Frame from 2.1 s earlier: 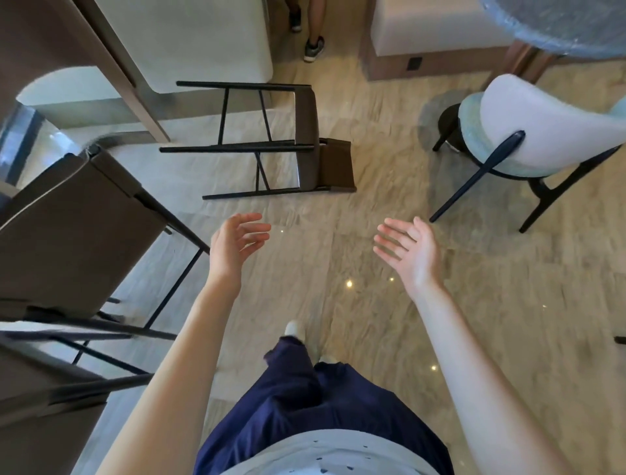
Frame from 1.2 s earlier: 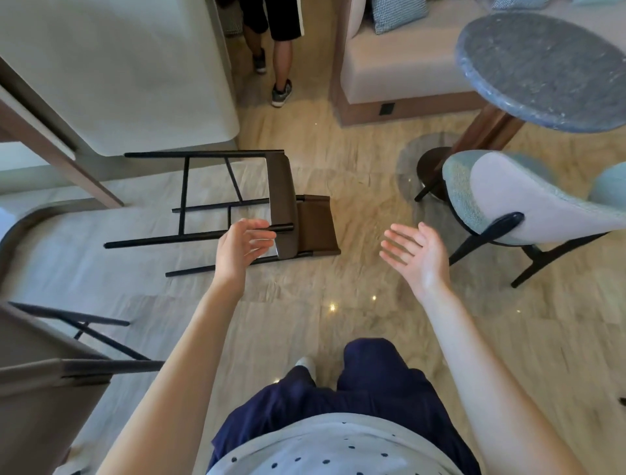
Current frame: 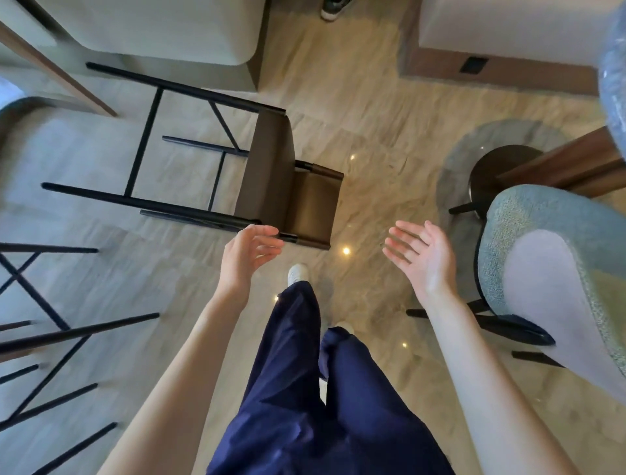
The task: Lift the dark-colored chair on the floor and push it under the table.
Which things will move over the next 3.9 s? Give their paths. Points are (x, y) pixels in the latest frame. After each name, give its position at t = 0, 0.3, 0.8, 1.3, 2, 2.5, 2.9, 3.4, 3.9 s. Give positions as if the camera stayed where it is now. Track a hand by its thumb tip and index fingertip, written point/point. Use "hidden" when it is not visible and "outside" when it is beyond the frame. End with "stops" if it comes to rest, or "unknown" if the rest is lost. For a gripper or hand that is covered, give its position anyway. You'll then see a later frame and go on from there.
dark brown bar chair: (266, 174) (266, 174) (266, 174) (266, 174) (266, 174) (278, 191) (278, 189) (278, 188) (272, 193)
left hand: (258, 235)/(277, 233) (270, 197)/(288, 198) (301, 209)/(312, 214) (326, 240)/(330, 238) (326, 250)/(326, 250) (329, 249)/(326, 249) (333, 240)/(329, 240) (332, 248)/(330, 248) (329, 253)/(320, 249)
right hand: (426, 223)/(396, 224) (392, 204)/(372, 206) (369, 211)/(358, 213) (347, 230)/(344, 232) (340, 233)/(340, 233) (334, 222)/(332, 224) (335, 216)/(334, 220) (330, 214)/(329, 219) (327, 215)/(326, 221)

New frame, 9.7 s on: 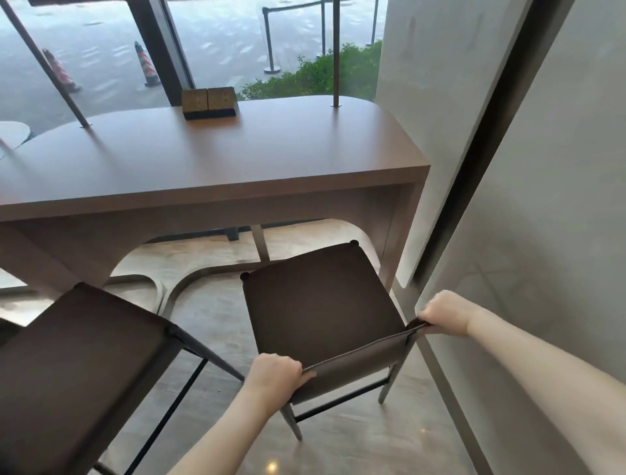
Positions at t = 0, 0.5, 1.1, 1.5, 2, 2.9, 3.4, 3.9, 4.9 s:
dark brown bar chair: (321, 309) (323, 302) (320, 274) (322, 266) (321, 262) stops
left hand: (317, 366)/(291, 367) (317, 344)/(290, 350) (290, 290)/(268, 293) (289, 274)/(267, 278) (288, 272)/(264, 277) (214, 172)/(235, 175) (106, 214)/(148, 213) outside unknown
right hand: (413, 330)/(425, 318) (407, 315)/(417, 302) (383, 280)/(399, 273) (379, 271)/(394, 264) (374, 269)/(389, 263) (350, 165)/(335, 172) (321, 177)/(297, 188) (19, 308)/outside outside

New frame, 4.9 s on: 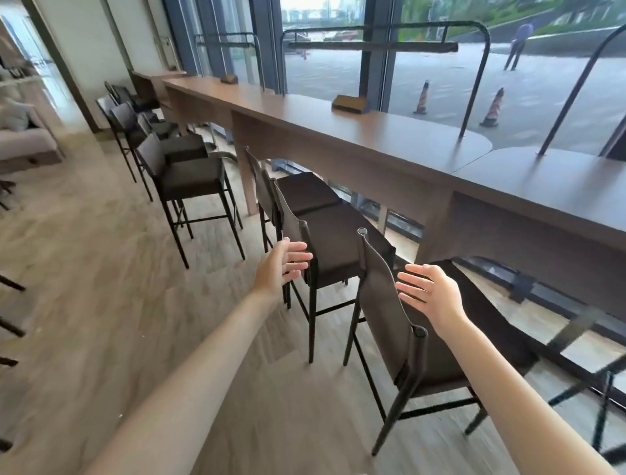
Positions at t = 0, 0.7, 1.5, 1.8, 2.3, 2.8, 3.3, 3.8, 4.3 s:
dark brown bar chair: (460, 328) (460, 328) (460, 328) (435, 315) (440, 319) (461, 317) (486, 312) (497, 312) (499, 319)
left hand: (287, 241)/(307, 248) (358, 195)/(364, 198) (394, 294)/(419, 300) (394, 303)/(397, 306) (408, 308)/(410, 313) (459, 316)/(454, 320) (544, 322)/(535, 324) (601, 328)/(588, 332) (617, 343)/(605, 346)
right hand: (421, 271)/(404, 270) (415, 224)/(418, 218) (403, 295)/(424, 294) (403, 327)/(412, 333) (420, 330)/(431, 344) (475, 339)/(492, 353) (584, 345)/(597, 356) outside outside

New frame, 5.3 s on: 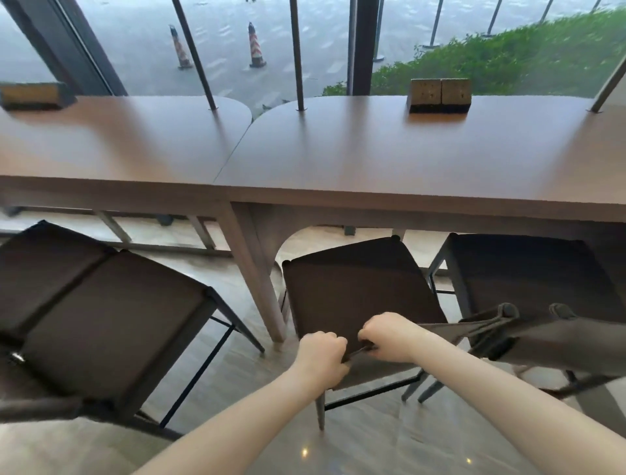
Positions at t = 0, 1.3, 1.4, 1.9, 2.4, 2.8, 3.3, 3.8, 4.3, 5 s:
dark brown bar chair: (357, 294) (324, 276) (319, 272) (313, 267) (317, 268) (320, 271) (266, 303) stops
left hand: (348, 355)/(337, 349) (276, 314)/(268, 309) (271, 309)/(262, 305) (262, 298)/(252, 294) (269, 301)/(258, 299) (272, 302)/(260, 300) (251, 270)/(264, 275) (141, 293)/(183, 282) outside/(3, 374) unknown
right hand: (368, 348)/(369, 345) (299, 317)/(307, 317) (290, 311)/(301, 312) (277, 297)/(288, 299) (283, 301)/(296, 303) (284, 304)/(297, 308) (311, 266)/(298, 269) (302, 249)/(282, 247) (165, 299)/(141, 306) outside

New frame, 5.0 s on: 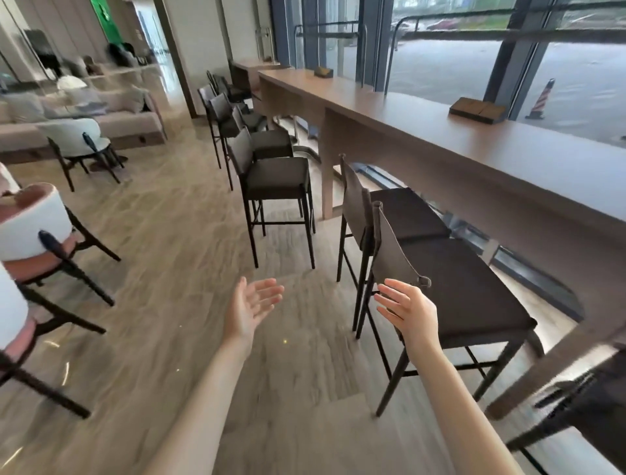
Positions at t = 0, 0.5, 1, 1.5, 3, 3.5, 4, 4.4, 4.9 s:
dark brown bar chair: (460, 292) (460, 292) (460, 292) (460, 292) (461, 281) (484, 279) (492, 278) stops
left hand: (246, 278)/(277, 284) (299, 243)/(322, 255) (395, 251)/(404, 247) (404, 260)/(427, 254) (455, 280)/(453, 284) (504, 285)/(500, 289) (525, 288)/(518, 291) (519, 286)/(513, 290) (465, 253)/(463, 256)
right hand: (399, 293)/(384, 285) (448, 305)/(436, 296) (427, 275)/(434, 259) (411, 263)/(425, 252) (474, 308)/(476, 315) (528, 313)/(530, 317) (549, 309)/(553, 315) (552, 312)/(553, 315) (495, 285)/(506, 290)

